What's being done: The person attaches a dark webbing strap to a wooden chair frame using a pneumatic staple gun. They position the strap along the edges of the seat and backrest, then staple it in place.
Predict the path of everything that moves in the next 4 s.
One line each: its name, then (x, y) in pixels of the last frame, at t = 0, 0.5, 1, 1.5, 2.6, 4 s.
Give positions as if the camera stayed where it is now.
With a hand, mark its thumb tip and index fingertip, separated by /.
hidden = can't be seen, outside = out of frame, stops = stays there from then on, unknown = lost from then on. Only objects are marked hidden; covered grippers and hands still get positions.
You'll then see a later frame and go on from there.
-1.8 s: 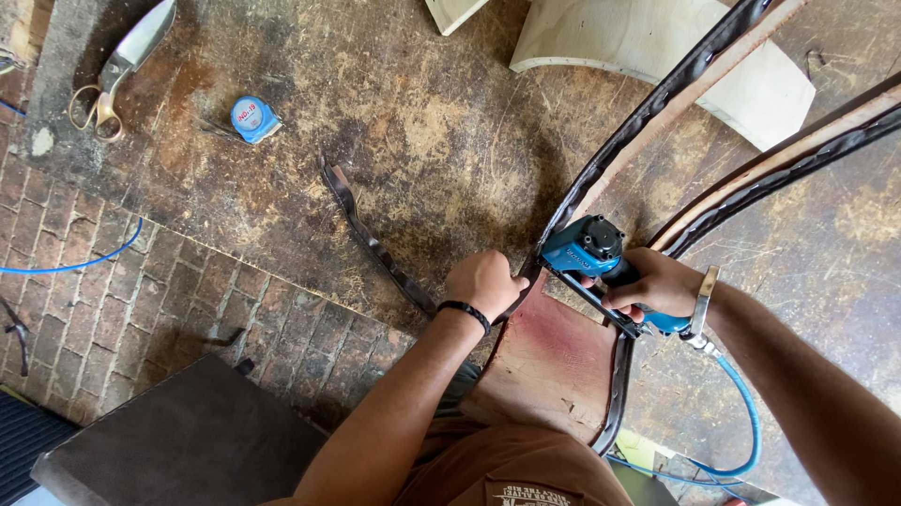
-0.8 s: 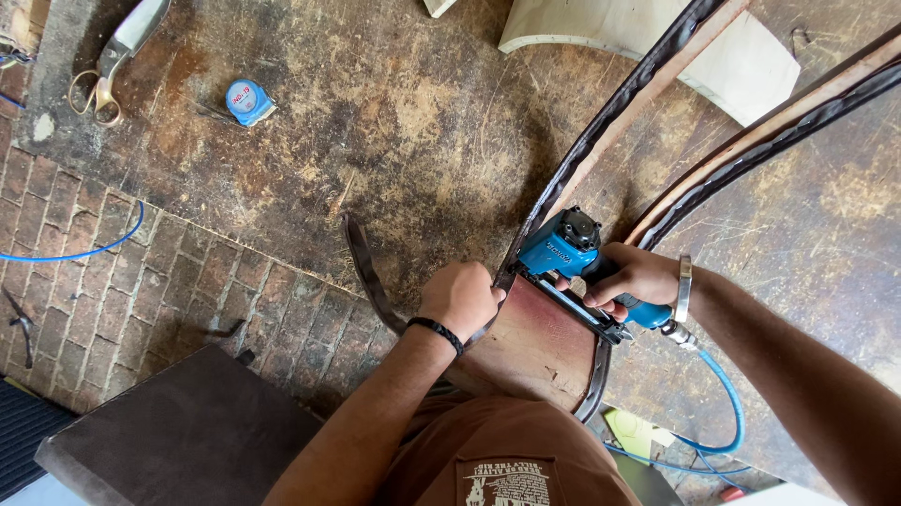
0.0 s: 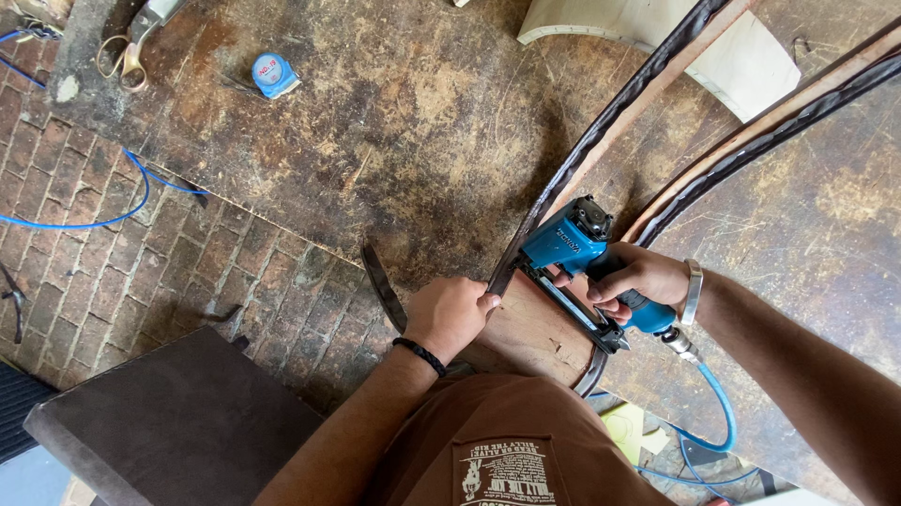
blue pneumatic staple gun: (586, 264) (568, 290) (487, 331) (522, 368) (392, 459) (424, 391)
curved wooden chair frame: (580, 260) (580, 252) (562, 243) (577, 238) (553, 286) (558, 270)
dark webbing strap: (517, 249) (516, 247) (500, 251) (512, 247) (511, 285) (514, 265)
blue air hose: (731, 422) (719, 441) (668, 479) outside (562, 486) (497, 468)
left hand: (499, 300)/(481, 309) (489, 309)/(476, 313) (464, 314)/(460, 306) (462, 321)/(466, 329) (466, 358)/(474, 349) (461, 348)/(468, 338)
right hand: (592, 299)/(560, 289) (591, 319)/(560, 291) (561, 341)/(542, 302) (585, 364)/(581, 336) (492, 473)/(498, 396) (524, 420)/(539, 388)

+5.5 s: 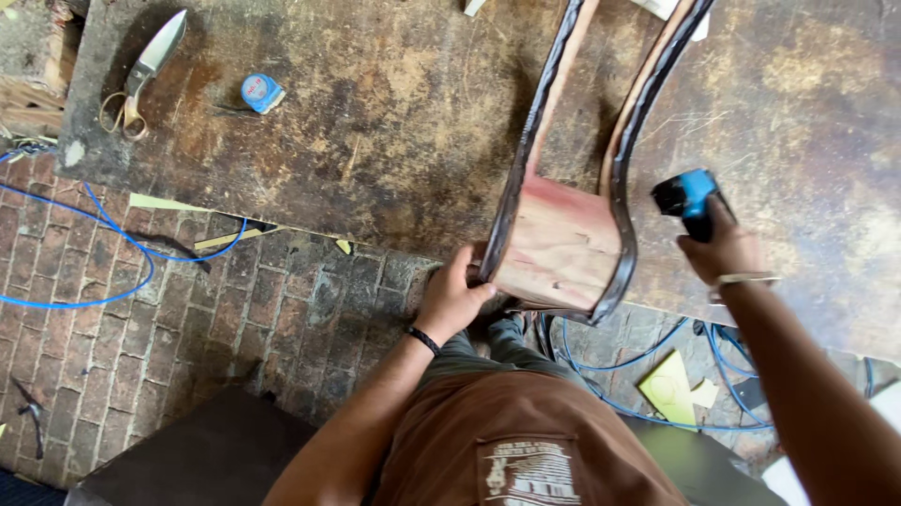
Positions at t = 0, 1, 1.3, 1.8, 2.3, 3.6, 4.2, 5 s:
blue pneumatic staple gun: (694, 205) (673, 261) (673, 261) (673, 261) (673, 261) (687, 246) (708, 291) (517, 358)
curved wooden chair frame: (570, 194) (571, 210) (572, 205) (575, 209) (573, 214) (580, 205) (571, 197) (578, 201)
dark webbing strap: (511, 204) (517, 222) (514, 220) (513, 222) (511, 226) (506, 215) (501, 207) (517, 207)
blue air hose: (676, 408) (657, 469) (657, 469) (657, 469) (657, 469) (748, 437) (755, 430) (620, 451)
left hand: (496, 287)/(487, 257) (482, 299)/(511, 258) (484, 292)/(506, 254) (491, 307)/(491, 291) (486, 291)/(490, 291) (492, 297)/(504, 303) (484, 293)/(497, 297) (495, 286)/(511, 290)
right hand: (678, 241)/(714, 194) (480, 316)/(487, 302) (497, 302)/(502, 303) (499, 313)/(507, 311) (513, 307)/(520, 303) (663, 271)/(699, 250) (674, 301)/(721, 289) (478, 363)/(489, 359)

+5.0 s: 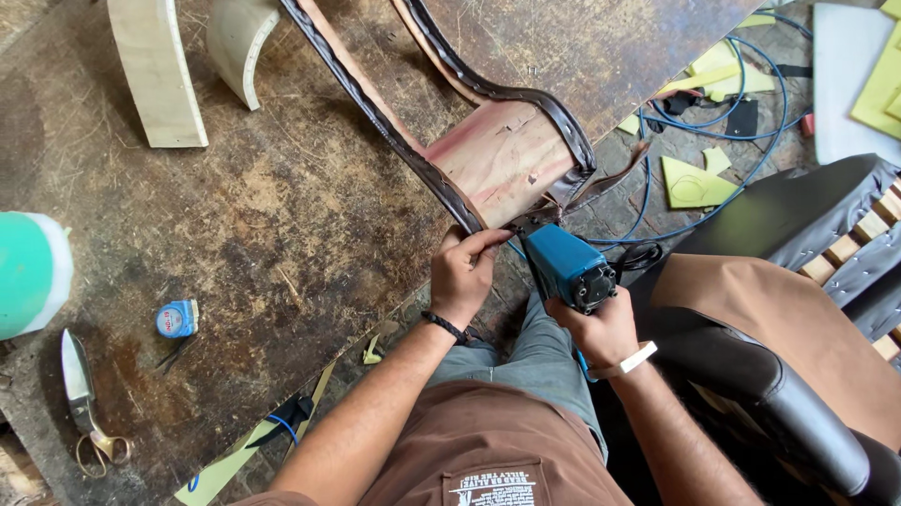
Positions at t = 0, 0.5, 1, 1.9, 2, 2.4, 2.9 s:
blue pneumatic staple gun: (566, 267) (566, 272) (550, 289) (560, 285) (558, 285) (660, 255) (632, 74)
curved wooden chair frame: (465, 129) (464, 131) (473, 128) (470, 130) (468, 129) (471, 133) (503, 129)
dark webbing strap: (436, 183) (437, 184) (445, 180) (443, 181) (442, 180) (443, 192) (474, 182)
blue air hose: (704, 218) (697, 217) (682, 218) (684, 224) (685, 222) (613, 296) (746, 190)
left hand: (491, 247)/(503, 235) (498, 244)/(479, 240) (493, 244)/(488, 235) (497, 250)/(484, 241) (495, 251)/(482, 240) (494, 249)/(487, 245) (550, 234)/(530, 245)
right hand: (551, 310)/(555, 298) (550, 311)/(553, 302) (531, 328)/(537, 306) (544, 319)/(549, 293) (544, 321)/(548, 298) (630, 288)/(638, 274) (628, 117)/(634, 59)

